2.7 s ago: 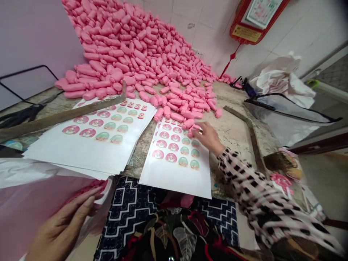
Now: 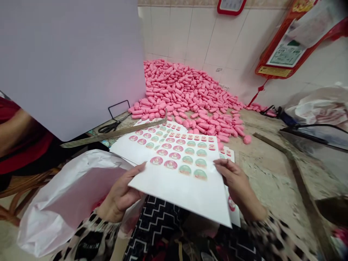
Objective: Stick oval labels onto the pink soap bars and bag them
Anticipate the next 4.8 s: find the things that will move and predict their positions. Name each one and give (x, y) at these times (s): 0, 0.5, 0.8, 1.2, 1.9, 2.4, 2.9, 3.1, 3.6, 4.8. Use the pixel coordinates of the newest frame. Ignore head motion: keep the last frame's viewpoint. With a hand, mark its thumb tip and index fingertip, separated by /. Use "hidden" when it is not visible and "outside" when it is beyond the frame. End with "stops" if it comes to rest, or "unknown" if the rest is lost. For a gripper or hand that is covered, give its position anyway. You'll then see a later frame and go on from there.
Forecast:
white sticker sheet with blank lower strip: (182, 169) (150, 143) stops
pink bottle-shaped soap bar: hidden hidden hidden (217, 145) (209, 185) (212, 203) (227, 185) (228, 179) (228, 179) (227, 174)
pink oval label: hidden hidden hidden hidden (240, 174) (240, 174) (240, 174) (240, 174) (240, 174) (247, 165)
left hand: (149, 168)/(155, 160) (132, 169)/(138, 166) (134, 180)/(139, 171) (160, 187)/(163, 182) (191, 193)/(189, 172) (224, 217)/(219, 207) (228, 191)/(230, 186) (232, 184)/(232, 176) (234, 186)/(233, 177) (237, 178)/(234, 172)
right hand: (216, 166)/(215, 164) (174, 145)/(173, 142) (193, 154)/(192, 149) (202, 148)/(205, 144) (218, 179)/(218, 179) (247, 193)/(242, 193) (243, 178)/(241, 179) (241, 172)/(239, 174) (239, 171)/(238, 172) (246, 165)/(248, 170)

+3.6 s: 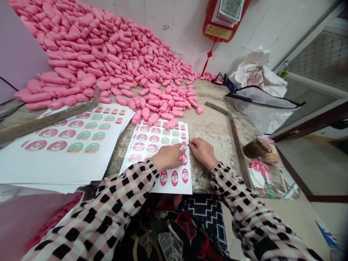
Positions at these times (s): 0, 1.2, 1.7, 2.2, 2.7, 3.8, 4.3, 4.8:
pink bottle-shaped soap bar: (181, 157) (177, 153) (157, 161) (158, 162) (159, 171) hidden hidden hidden
pink bottle-shaped soap bar: (171, 124) (171, 124) (171, 124) (171, 124) (171, 124) hidden (162, 198) (184, 175)
pink oval label: (183, 146) (189, 141) (160, 162) (159, 162) (162, 169) hidden hidden hidden
left hand: (186, 162)/(186, 153) (185, 155)/(185, 148) (149, 142)/(164, 149) (153, 143)/(166, 150) (169, 179)/(170, 160) unknown
right hand: (191, 144)/(191, 146) (193, 139)/(196, 143) (165, 160)/(169, 161) (164, 160)/(167, 161) (172, 160)/(174, 158) (165, 133)/(163, 128) (173, 185)/(169, 171) (193, 158)/(192, 160)

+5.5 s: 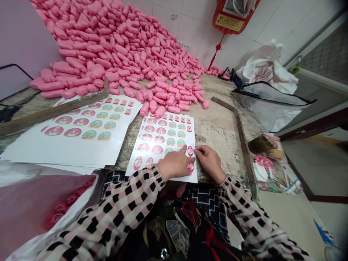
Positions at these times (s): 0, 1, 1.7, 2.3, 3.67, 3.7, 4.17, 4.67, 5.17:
pink bottle-shaped soap bar: (190, 167) (167, 158) (168, 161) (165, 168) hidden hidden hidden hidden hidden
pink bottle-shaped soap bar: (160, 112) (160, 112) (160, 112) (160, 112) (157, 112) (158, 116) (165, 198) (183, 182) (189, 175)
pink oval label: (190, 151) (176, 160) (168, 163) (167, 166) hidden hidden hidden hidden hidden
left hand: (190, 172)/(195, 161) (160, 138)/(172, 145) (160, 143)/(174, 148) (175, 174)/(173, 154) (53, 208)/(63, 191) (53, 208)/(63, 191) (174, 209)/(179, 177) (184, 183)/(185, 183) (187, 176)/(192, 170)
right hand: (196, 150)/(196, 152) (183, 159)/(186, 161) (175, 162)/(178, 164) (182, 160)/(184, 158) (156, 122)/(155, 119) (157, 123)/(156, 120) (175, 191)/(172, 185) (200, 163)/(199, 163) (199, 163)/(198, 163)

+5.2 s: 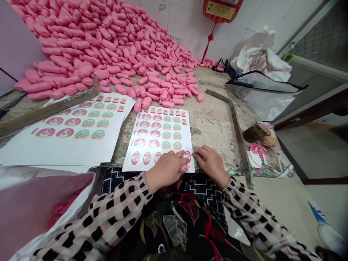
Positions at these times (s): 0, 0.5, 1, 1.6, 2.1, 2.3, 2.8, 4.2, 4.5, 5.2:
pink bottle-shaped soap bar: (185, 167) (184, 171) (183, 172) (159, 163) (148, 167) (147, 168) (144, 170) hidden hidden hidden
pink bottle-shaped soap bar: (138, 105) (138, 105) (138, 105) (138, 105) (138, 105) (138, 105) (138, 105) (138, 104) (143, 111) (141, 196)
pink oval label: (188, 157) (188, 157) (188, 156) (181, 153) (163, 162) (162, 163) (162, 162) hidden hidden hidden
left hand: (183, 167)/(188, 162) (182, 172)/(191, 165) (182, 172)/(189, 168) (166, 147)/(175, 149) (151, 144)/(165, 149) (151, 144)/(165, 150) (166, 172)/(167, 153) unknown
right hand: (195, 155)/(194, 155) (195, 155)/(194, 157) (192, 155)/(194, 158) (186, 152)/(189, 154) (168, 161)/(171, 162) (167, 160)/(170, 162) (175, 157)/(177, 158) (133, 110)/(137, 107) (139, 112)/(144, 113) (152, 188)/(151, 173)

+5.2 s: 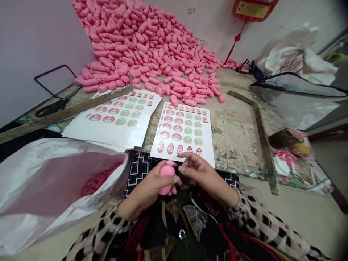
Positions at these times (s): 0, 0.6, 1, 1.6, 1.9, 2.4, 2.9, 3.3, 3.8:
pink bottle-shaped soap bar: (166, 178) (181, 165) (198, 170) (201, 171) (203, 172) (202, 170) (185, 145) (183, 139) (180, 136)
pink oval label: (199, 152) (199, 152) (199, 152) (199, 152) (199, 152) (204, 150) (188, 149) (182, 148) (181, 150)
left hand: (179, 179)/(176, 168) (187, 171)/(186, 167) (191, 175)/(200, 163) (193, 173)/(202, 161) (194, 173)/(203, 160) (194, 173)/(204, 162) (175, 132)/(187, 138) (174, 130)/(186, 135) (183, 136)/(184, 135)
right hand: (181, 170)/(178, 159) (208, 152)/(208, 152) (207, 152)/(207, 153) (206, 153)/(205, 156) (204, 152)/(205, 155) (211, 148)/(210, 152) (195, 146)/(197, 148) (188, 145)/(189, 147) (186, 145)/(187, 147)

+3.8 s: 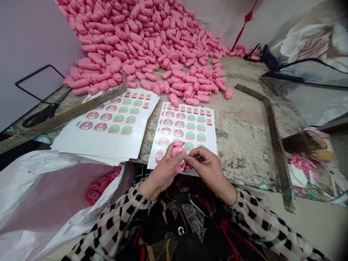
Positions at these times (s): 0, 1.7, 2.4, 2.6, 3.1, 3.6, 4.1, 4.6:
pink bottle-shaped soap bar: (174, 100) (179, 99) (179, 179) (186, 179) (189, 184) (190, 183) (190, 182) (168, 168)
pink oval label: (191, 161) (191, 161) (191, 161) (191, 161) (191, 161) (191, 161) (191, 160) (182, 160)
left hand: (183, 150)/(185, 145) (88, 190)/(90, 176) (183, 183)/(183, 182) (186, 180)/(190, 171) (185, 184)/(195, 171) (186, 183)/(197, 169) (187, 182)/(197, 168) (160, 151)/(175, 156)
right hand: (187, 158)/(188, 160) (173, 101)/(177, 101) (205, 162)/(203, 163) (202, 162)/(201, 161) (200, 160)/(200, 161) (199, 161)/(198, 163) (197, 159)/(198, 163) (189, 159)/(192, 161)

